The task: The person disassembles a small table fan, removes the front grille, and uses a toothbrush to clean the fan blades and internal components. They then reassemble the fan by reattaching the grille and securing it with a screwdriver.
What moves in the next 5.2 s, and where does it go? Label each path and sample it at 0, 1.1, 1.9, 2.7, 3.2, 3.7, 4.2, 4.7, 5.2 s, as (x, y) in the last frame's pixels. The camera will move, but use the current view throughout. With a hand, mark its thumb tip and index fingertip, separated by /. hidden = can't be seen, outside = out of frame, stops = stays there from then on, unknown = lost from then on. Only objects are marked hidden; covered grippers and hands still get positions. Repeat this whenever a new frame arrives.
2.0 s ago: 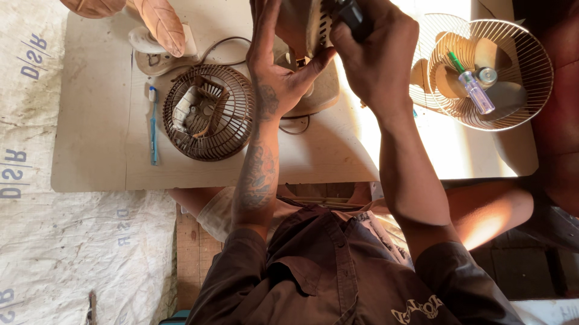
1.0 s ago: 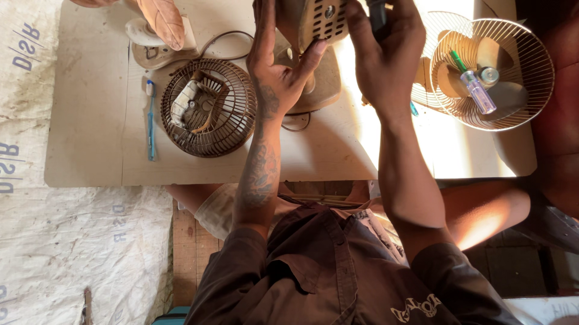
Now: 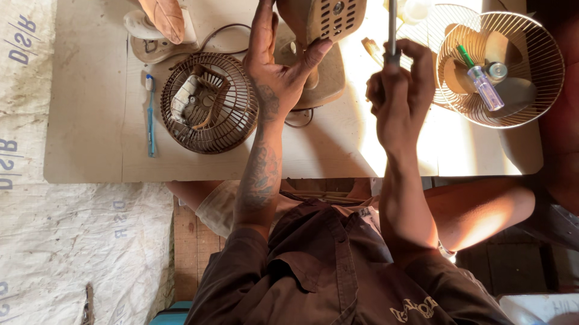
black-handled screwdriver: (392, 50) (387, 74) (392, 62) (400, 54) (402, 56) (403, 55) (389, 64) (387, 59) (384, 64)
left hand: (324, 51)/outside (330, 48)/outside (336, 42)/outside (335, 40)/outside (334, 41)/outside (333, 41)/outside (327, 44)/outside (329, 33)/outside (329, 36)/outside
right hand: (391, 60)/(389, 47) (388, 93)/(402, 62) (396, 78)/(407, 62) (406, 74)/(425, 71) (406, 68)/(427, 65) (408, 69)/(430, 67) (394, 81)/(416, 69) (389, 79)/(421, 62) (387, 78)/(404, 67)

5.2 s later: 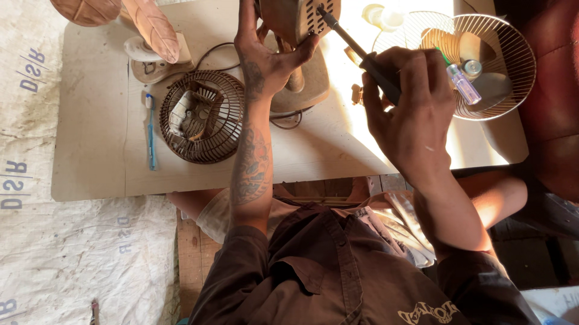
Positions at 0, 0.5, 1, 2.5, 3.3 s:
black-handled screwdriver: (365, 59) (371, 58) (369, 58) (370, 54) (386, 84)
left hand: (315, 41)/outside (317, 44)/outside (318, 43)/outside (315, 40)/outside (300, 54)/outside
right hand: (370, 72)/(385, 60) (374, 70)/(389, 55) (369, 68)/(381, 50) (364, 61)/(372, 65) (381, 95)/(387, 88)

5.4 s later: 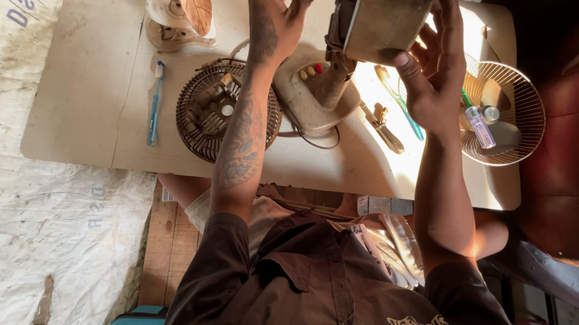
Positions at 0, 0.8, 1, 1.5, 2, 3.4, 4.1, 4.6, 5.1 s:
small beige table fan body: (342, 61) (342, 60) (341, 62) (350, 57) (356, 55) (371, 54) (369, 54) (370, 46) (367, 46)
left hand: outside outside (317, 15)/(319, 4) (363, 87)/(352, 64) (369, 76)/(351, 52) (369, 8)/outside outside/(336, 4) outside (365, 7)/outside
right hand: (395, 56)/outside (393, 57)/outside (381, 61)/outside (369, 46)/outside (396, 55)/outside (420, 48)/outside (414, 47)/outside (409, 36)/outside (384, 31)/outside

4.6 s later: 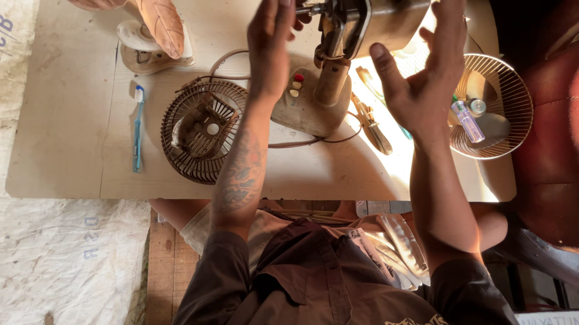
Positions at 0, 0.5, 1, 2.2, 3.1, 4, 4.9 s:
left hand: (295, 3)/(306, 3) (324, 24)/(319, 10) (290, 18)/outside (311, 12)/(306, 13) (295, 8)/(293, 8) unknown
right hand: (371, 47)/outside (346, 46)/(391, 2) (349, 48)/(395, 0) (350, 49)/(396, 2) (355, 53)/outside (348, 55)/outside (340, 62)/(371, 8)

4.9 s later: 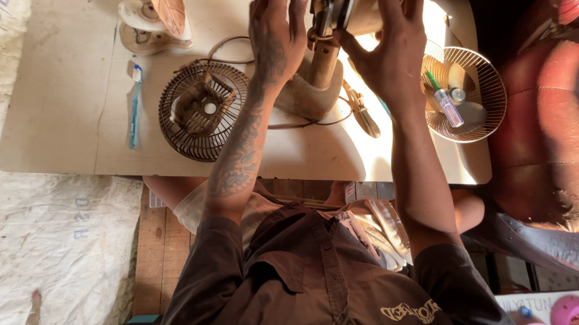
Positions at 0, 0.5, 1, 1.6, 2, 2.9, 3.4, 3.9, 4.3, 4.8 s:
small beige table fan body: (327, 43) (329, 41) (331, 39) (335, 39) (330, 42) (336, 42) (335, 40) (332, 42) (333, 42) (314, 37)
green and yellow toothbrush: (382, 102) (382, 102) (381, 78) (352, 14) (341, 19) (341, 15) (342, 11) (339, 21) (346, 63) (356, 72)
right hand: (338, 38)/outside (363, 111)/(363, 109) (382, 93)/(388, 96) (343, 72)/(339, 80) (330, 73)/(325, 84) (332, 65)/(323, 68) (329, 69)/(319, 69) (335, 74)/(323, 77) (354, 99)/(342, 105) (368, 106)/(353, 111)

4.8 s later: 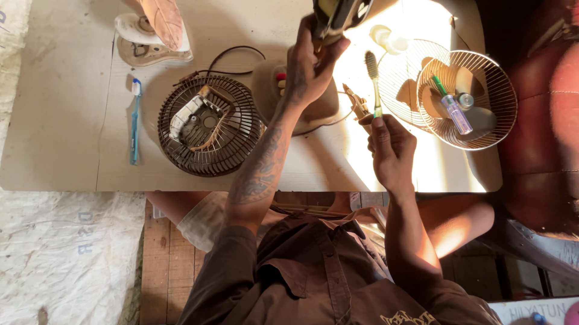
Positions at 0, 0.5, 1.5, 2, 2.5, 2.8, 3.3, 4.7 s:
small beige table fan body: (324, 47) (324, 57) (319, 58) stops
green and yellow toothbrush: (377, 107) (392, 95) (376, 79) (419, 60) (370, 70) (353, 79) (358, 71) (392, 61)
left hand: (347, 43)/(332, 18) (362, 52)/(343, 20) (347, 49)/(324, 23) (347, 48)/(325, 24) (347, 47)/(324, 21) (349, 47)/(325, 22) (348, 46)/(327, 22) (350, 50)/(328, 27)
right hand: (378, 118)/(362, 123) (393, 110)/(392, 100) (391, 93)/(385, 79) (416, 77)/(407, 64) (384, 80)/(382, 62) (372, 88)/(365, 71) (366, 88)/(366, 74) (392, 74)/(385, 61)

